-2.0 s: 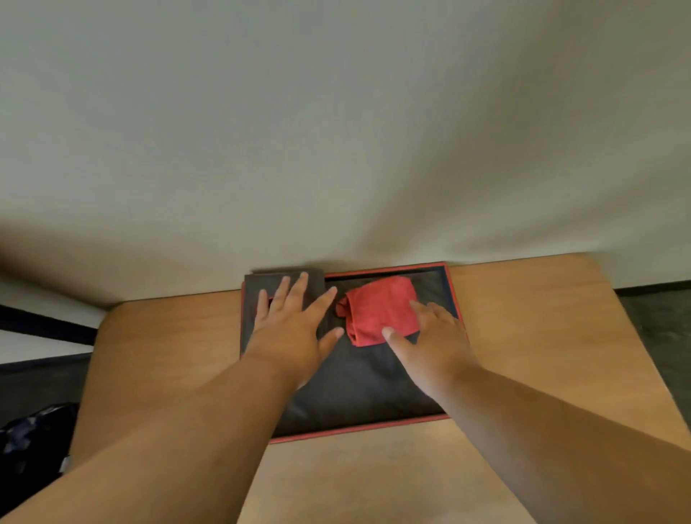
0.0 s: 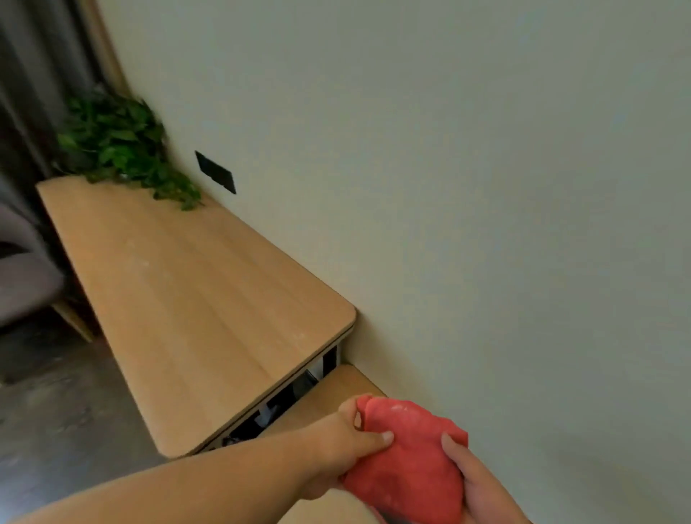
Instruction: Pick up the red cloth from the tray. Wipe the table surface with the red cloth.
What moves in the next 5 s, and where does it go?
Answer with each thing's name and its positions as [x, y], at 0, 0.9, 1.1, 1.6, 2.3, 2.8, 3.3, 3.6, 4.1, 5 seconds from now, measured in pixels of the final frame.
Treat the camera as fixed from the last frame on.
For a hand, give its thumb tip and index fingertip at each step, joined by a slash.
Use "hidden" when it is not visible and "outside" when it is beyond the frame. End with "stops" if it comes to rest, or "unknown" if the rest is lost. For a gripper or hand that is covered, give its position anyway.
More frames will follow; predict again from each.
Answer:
red cloth: [408, 459] [76, 342] [23, 323] [97, 262] [156, 273] [156, 274] [146, 233] [138, 231] [164, 269] [134, 222]

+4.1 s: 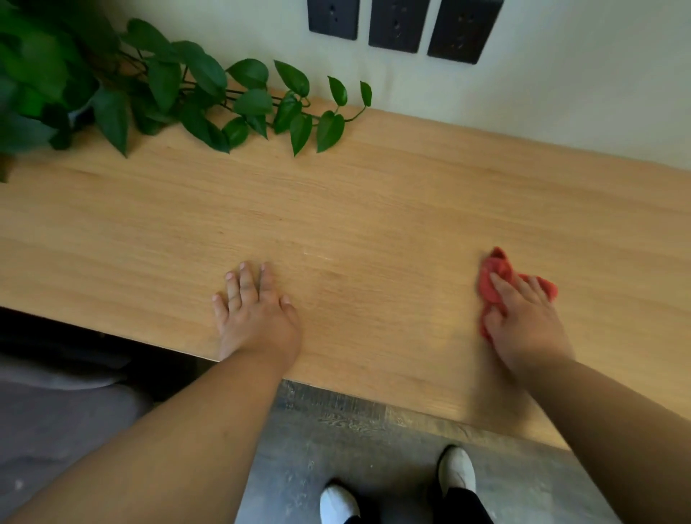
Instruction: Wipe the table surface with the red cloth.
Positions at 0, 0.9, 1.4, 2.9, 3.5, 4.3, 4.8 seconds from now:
red cloth: [507, 288] [286, 227] [441, 263] [594, 328] [335, 307] [524, 277] [479, 280]
left hand: [279, 295]/[256, 262] [259, 293]/[235, 255] [285, 291]/[259, 252] [295, 298]/[259, 255] [274, 291]/[256, 256] [298, 302]/[264, 254] [287, 298]/[271, 260]
right hand: [490, 308]/[493, 279] [259, 246]/[263, 223] [411, 284]/[426, 247] [561, 342]/[579, 309] [303, 342]/[314, 297] [497, 295]/[514, 262] [450, 300]/[466, 265]

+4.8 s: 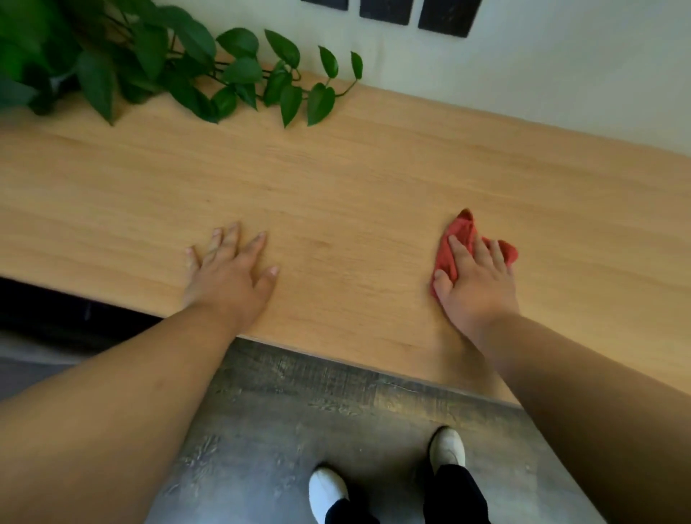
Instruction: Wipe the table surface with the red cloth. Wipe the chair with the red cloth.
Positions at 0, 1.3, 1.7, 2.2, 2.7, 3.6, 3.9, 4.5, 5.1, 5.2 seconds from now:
red cloth: [468, 248] [500, 309] [528, 302] [509, 329] outside outside outside outside outside outside
left hand: [276, 264]/[260, 228] [386, 312]/[367, 263] [564, 318]/[512, 282] [668, 435]/[546, 308] outside outside outside outside outside outside
right hand: [439, 268]/[455, 236] [480, 337]/[479, 292] [538, 294]/[513, 293] [494, 325]/[429, 330] outside outside outside outside outside outside

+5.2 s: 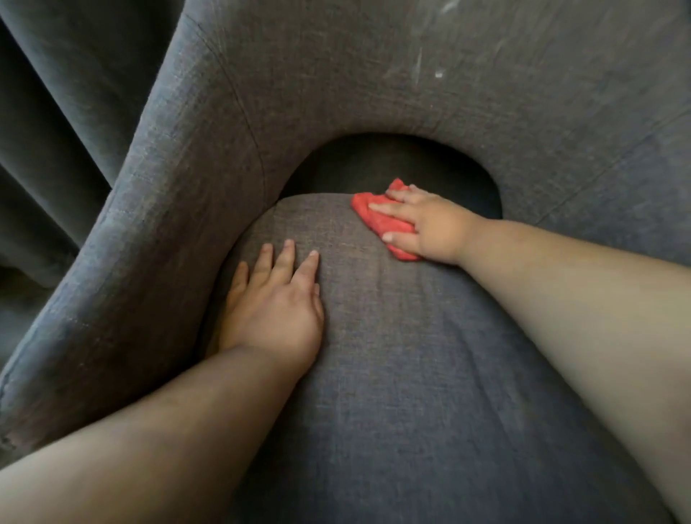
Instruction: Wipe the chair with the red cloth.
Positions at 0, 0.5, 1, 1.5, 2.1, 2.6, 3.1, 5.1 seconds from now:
red cloth: [387, 218] [387, 464] [361, 206] outside [354, 197] [394, 446] [412, 214] hidden
left hand: [315, 277]/[310, 241] [335, 283]/[325, 244] [327, 280]/[325, 244] stops
right hand: [385, 235]/[373, 200] outside/[358, 486] [355, 218]/[361, 183] outside [355, 218]/[359, 180] outside [404, 227]/[399, 198] unknown

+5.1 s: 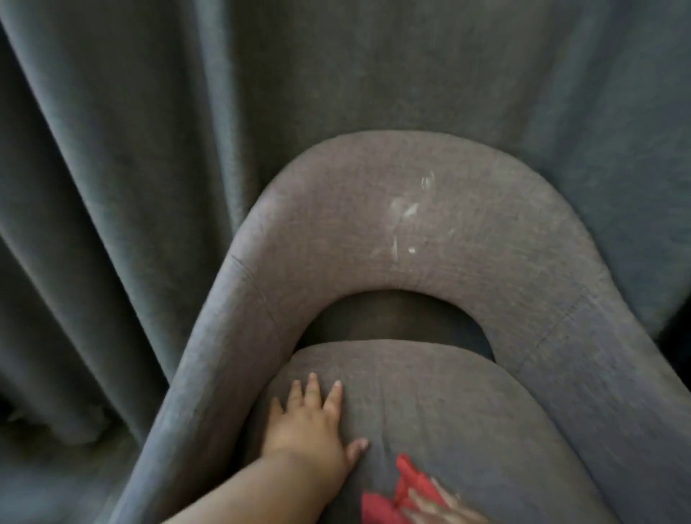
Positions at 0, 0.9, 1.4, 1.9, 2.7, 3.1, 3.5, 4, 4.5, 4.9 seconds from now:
red cloth: hidden hidden [414, 177] [387, 232] [406, 255] [444, 155] [371, 248] [443, 148] [399, 182] [374, 227]

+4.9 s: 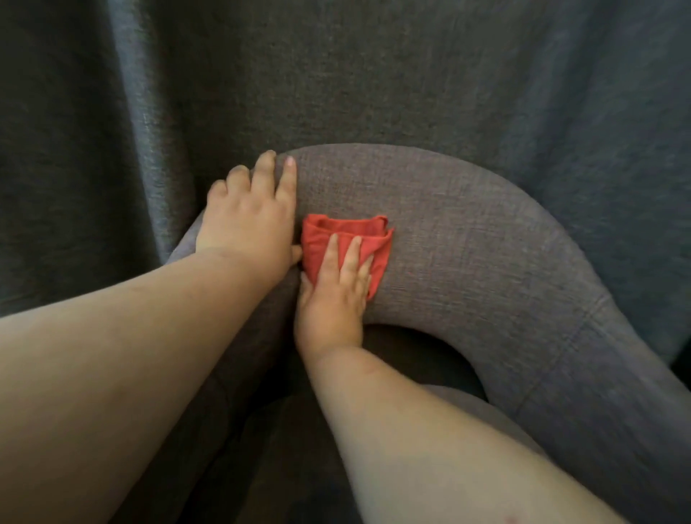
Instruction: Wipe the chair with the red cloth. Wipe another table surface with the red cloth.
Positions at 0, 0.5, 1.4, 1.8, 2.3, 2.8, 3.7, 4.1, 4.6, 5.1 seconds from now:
red cloth: [345, 251] [424, 210] [339, 249] [368, 290] [432, 293] hidden hidden hidden hidden hidden
left hand: [304, 249]/[284, 153] [312, 244]/[286, 151] [278, 269]/[283, 169] [377, 381]/[363, 286] [393, 237]/[405, 229] unknown
right hand: [300, 277]/[333, 238] [395, 250]/[428, 207] [306, 280]/[344, 245] [381, 268]/[354, 269] [482, 277]/[443, 289] unknown

